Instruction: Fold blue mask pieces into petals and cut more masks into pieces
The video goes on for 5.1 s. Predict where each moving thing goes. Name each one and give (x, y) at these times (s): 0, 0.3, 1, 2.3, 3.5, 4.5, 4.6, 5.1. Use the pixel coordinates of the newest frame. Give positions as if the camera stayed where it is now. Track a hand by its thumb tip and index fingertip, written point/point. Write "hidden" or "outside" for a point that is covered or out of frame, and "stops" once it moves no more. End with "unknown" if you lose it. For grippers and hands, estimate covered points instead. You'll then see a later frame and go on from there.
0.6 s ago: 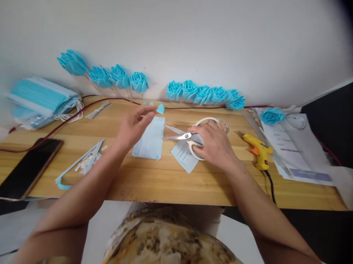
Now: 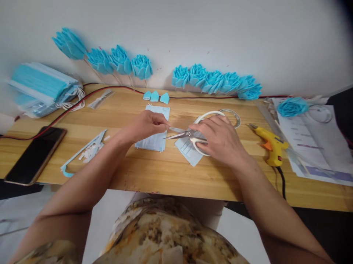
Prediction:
left hand: (168, 128)/(167, 132) (168, 132)/(166, 135) (172, 134)/(164, 138) (169, 135)/(164, 137) (166, 132)/(164, 137) (166, 130)/(168, 133) (167, 126)/(169, 130) (170, 129)/(169, 131)

